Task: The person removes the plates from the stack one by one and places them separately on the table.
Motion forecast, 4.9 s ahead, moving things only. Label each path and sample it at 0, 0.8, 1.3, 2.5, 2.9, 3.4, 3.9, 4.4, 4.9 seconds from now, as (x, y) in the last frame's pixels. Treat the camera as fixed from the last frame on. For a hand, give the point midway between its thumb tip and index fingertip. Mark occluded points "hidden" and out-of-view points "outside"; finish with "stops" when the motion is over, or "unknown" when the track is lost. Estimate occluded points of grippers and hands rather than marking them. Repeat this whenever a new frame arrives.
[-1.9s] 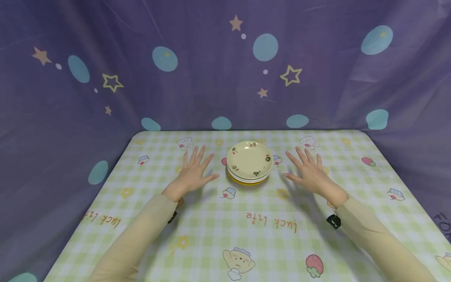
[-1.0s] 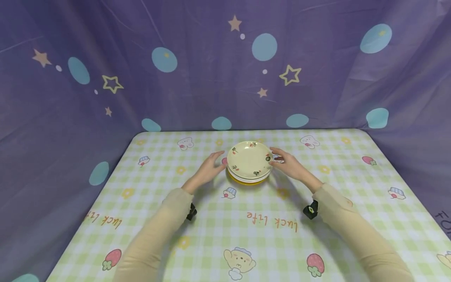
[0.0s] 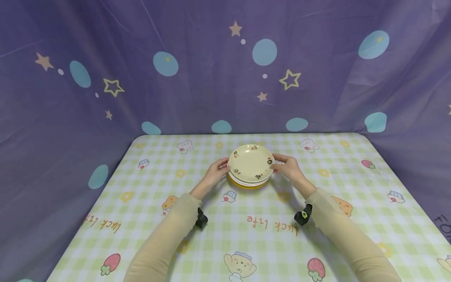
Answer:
cream plate with cartoon pattern: (252, 163) (256, 162) (268, 157) (298, 160) (299, 164) (301, 166) (303, 170) stops
right hand: (267, 160) (273, 158) (284, 155) (311, 157) (313, 161) (316, 164) (318, 165) (318, 168) (318, 161)

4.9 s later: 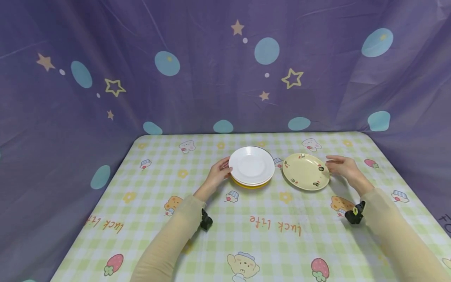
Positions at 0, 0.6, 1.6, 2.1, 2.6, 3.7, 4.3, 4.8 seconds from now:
right hand: (320, 160) (299, 157) (272, 160) (268, 159) (266, 161) (268, 162) (270, 163) (275, 162)

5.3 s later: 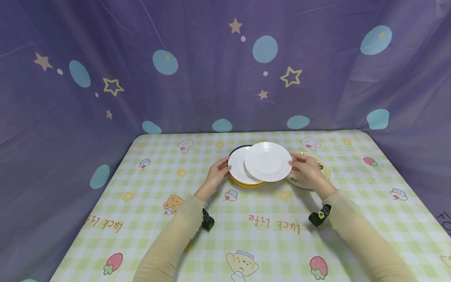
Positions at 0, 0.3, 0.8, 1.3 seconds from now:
white plate: (268, 161) (274, 160) (284, 159) (298, 158)
right hand: (285, 158) (290, 157) (302, 156) (315, 156)

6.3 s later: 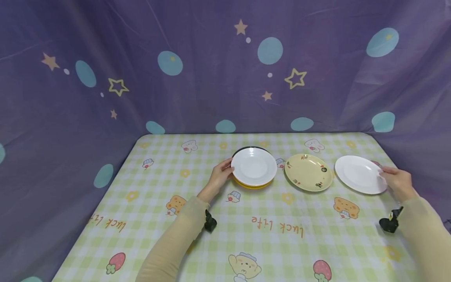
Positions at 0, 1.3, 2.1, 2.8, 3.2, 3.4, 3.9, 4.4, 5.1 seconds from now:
white plate: (254, 167) (254, 167) (254, 167) (254, 167) (254, 167) (254, 167) (257, 168) (260, 168) (274, 176)
right hand: (375, 170) (303, 156) (274, 161) (270, 162) (269, 164) (269, 164) (272, 164) (275, 163) (289, 169)

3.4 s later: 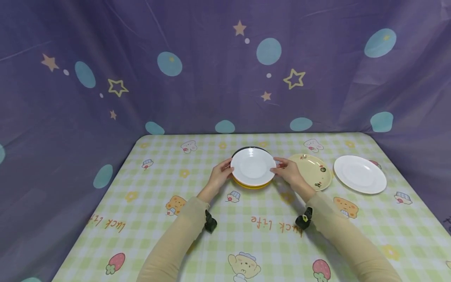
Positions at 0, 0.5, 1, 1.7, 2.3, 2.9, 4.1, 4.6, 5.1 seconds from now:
white plate: (254, 167) (256, 168) (259, 168) (273, 176) (287, 189) (300, 201) (321, 219) (325, 220) (325, 221)
right hand: (268, 164) (271, 164) (275, 163) (289, 168) (300, 176) (308, 183) (326, 198) (329, 199) (328, 201)

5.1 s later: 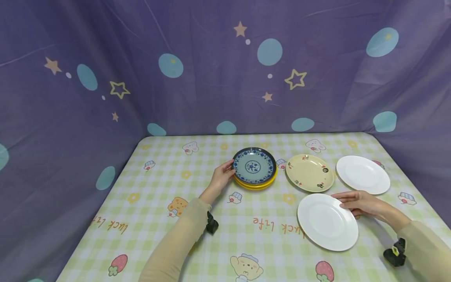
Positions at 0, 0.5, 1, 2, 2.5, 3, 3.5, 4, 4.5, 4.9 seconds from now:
right hand: (330, 201) (328, 197) (318, 184) (279, 165) (274, 162) (271, 161) stops

